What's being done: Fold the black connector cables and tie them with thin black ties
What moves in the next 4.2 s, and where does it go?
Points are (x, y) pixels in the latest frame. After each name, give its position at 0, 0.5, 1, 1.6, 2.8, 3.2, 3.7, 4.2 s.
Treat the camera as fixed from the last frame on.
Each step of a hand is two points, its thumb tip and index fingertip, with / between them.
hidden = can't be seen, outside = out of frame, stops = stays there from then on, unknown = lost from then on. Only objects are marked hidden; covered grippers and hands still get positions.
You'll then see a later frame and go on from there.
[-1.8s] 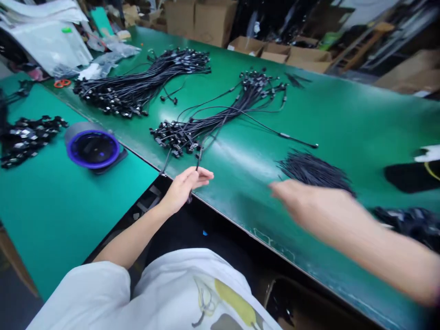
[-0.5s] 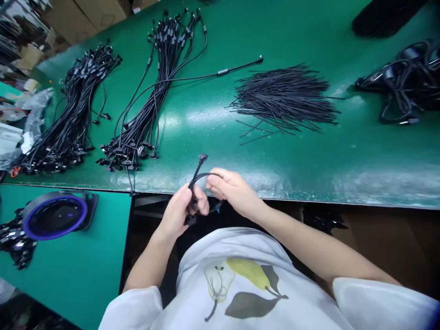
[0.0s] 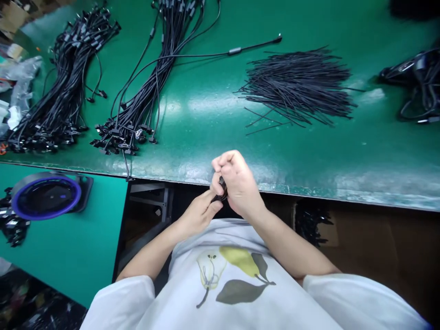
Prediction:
black connector cable: (222, 189) (225, 196) (224, 202) (228, 204) (220, 162) (224, 165) (237, 161) (223, 189)
thin black tie: hidden hidden hidden hidden hidden (334, 88) (256, 151) hidden
left hand: (222, 202)/(225, 205) (225, 197)/(228, 210) (229, 200)/(227, 212) (240, 190)/(242, 201) (226, 166)/(226, 179) (226, 167)/(229, 175) (234, 166)/(237, 155) (229, 183)/(234, 192)
right hand: (221, 166)/(218, 171) (234, 143)/(220, 168) (233, 198)/(239, 200) (240, 190)/(237, 190) (312, 106)/(302, 107) (346, 83)/(336, 90) (268, 145)/(260, 150) (231, 192)/(230, 191)

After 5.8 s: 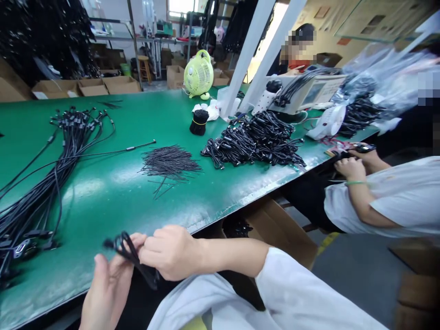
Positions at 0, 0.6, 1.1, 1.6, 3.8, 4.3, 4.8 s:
black connector cable: (135, 257) (134, 251) (145, 226) (143, 222) hidden hidden hidden
black connector cable: (89, 155) (89, 155) (89, 155) (89, 155) (89, 155) (76, 147) (56, 146)
thin black tie: hidden (139, 238) (148, 234) hidden hidden hidden hidden
left hand: (111, 254)/(143, 250) (134, 241)/(142, 227) (144, 235)/(140, 222) (149, 222)/(142, 215) outside outside (1, 238)/(27, 224)
right hand: (145, 254)/(148, 256) (145, 234)/(142, 238) (146, 230)/(154, 242) (149, 229)/(153, 223) unknown

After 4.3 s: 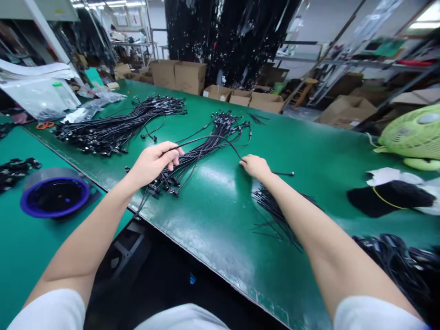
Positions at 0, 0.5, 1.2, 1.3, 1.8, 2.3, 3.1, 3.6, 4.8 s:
black connector cable: (219, 138) (221, 135) (198, 186) (199, 182) (212, 230) (215, 233) (233, 253) (228, 278) (214, 218)
left hand: (176, 152)/(180, 155) (197, 186)/(203, 184) (177, 202)/(185, 204) (187, 206)/(192, 214) (225, 244)/(225, 260) (224, 241)/(225, 263) (244, 286)/(242, 283) (253, 290)/(252, 305) (235, 238)/(230, 233)

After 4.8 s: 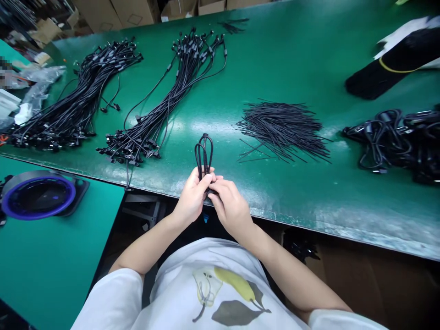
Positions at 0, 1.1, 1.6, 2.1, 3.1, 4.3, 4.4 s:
black connector cable: (204, 165) (220, 179) (225, 185) (220, 206) (239, 181) stops
thin black tie: hidden hidden hidden hidden hidden (335, 144) (325, 149)
left hand: (213, 172)/(211, 170) (219, 174)/(229, 191) (220, 184)/(226, 198) (222, 198)/(229, 215) (235, 187)/(231, 203) (235, 182)/(239, 188) (237, 183)/(243, 185)
right hand: (213, 196)/(207, 187) (234, 163)/(222, 153) (236, 175)/(225, 174) (229, 205)/(229, 199) (245, 178)/(241, 165) (346, 145)/(341, 150) (332, 153)/(329, 159)

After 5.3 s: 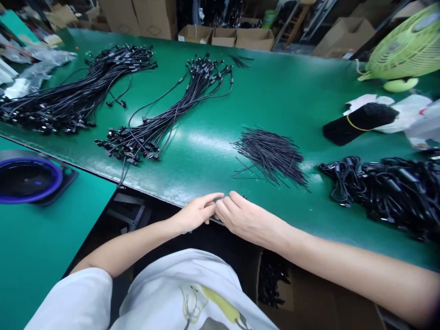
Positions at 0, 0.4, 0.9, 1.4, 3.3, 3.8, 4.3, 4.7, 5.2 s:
black connector cable: (217, 204) (217, 183) (211, 203) (220, 182) hidden hidden hidden hidden hidden
black connector cable: (155, 101) (155, 101) (155, 101) (155, 101) (152, 87) (257, 74) (202, 164) (188, 161) (190, 175)
thin black tie: (252, 181) (226, 182) (216, 200) (219, 189) hidden hidden hidden hidden hidden
left hand: (220, 205)/(226, 198) (211, 178)/(227, 179) (208, 185)/(223, 206) (216, 194)/(220, 186) (145, 99)/(151, 103) (134, 149)/(139, 160) (202, 172)/(209, 181) (154, 167)/(162, 175) (183, 164)/(192, 178)
right hand: (227, 212)/(224, 216) (218, 190)/(218, 200) (220, 198)/(221, 208) (223, 190)/(223, 199) (264, 148)/(258, 138) unknown

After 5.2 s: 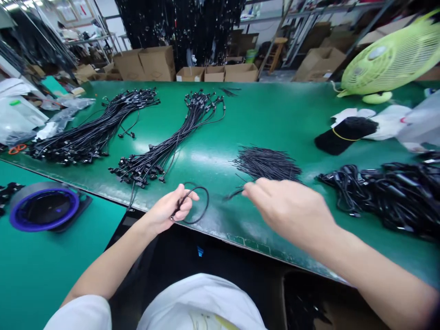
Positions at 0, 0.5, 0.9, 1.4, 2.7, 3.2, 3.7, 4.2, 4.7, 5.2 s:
black connector cable: (195, 194) (195, 183) (226, 215) (221, 201) (237, 222) (214, 232) (237, 227) (240, 198) (234, 202) (236, 205)
thin black tie: hidden hidden hidden hidden hidden hidden hidden hidden (291, 183) (272, 188)
left hand: (187, 184)/(196, 197) (182, 184)/(188, 180) (217, 215)/(221, 222) (206, 201)/(210, 223) (233, 226)/(230, 243) (229, 218)/(223, 232) (234, 231)/(226, 239) (231, 206)/(228, 216) (231, 211)/(233, 220) (233, 214)/(234, 218)
right hand: (253, 193)/(257, 199) (254, 225)/(260, 229) (224, 209)/(228, 206) (238, 190)/(238, 205) (252, 174)/(231, 194) (239, 220)/(229, 215) (238, 231)/(243, 237) (294, 178)/(295, 178) (300, 181)/(296, 183) (277, 189)/(273, 192)

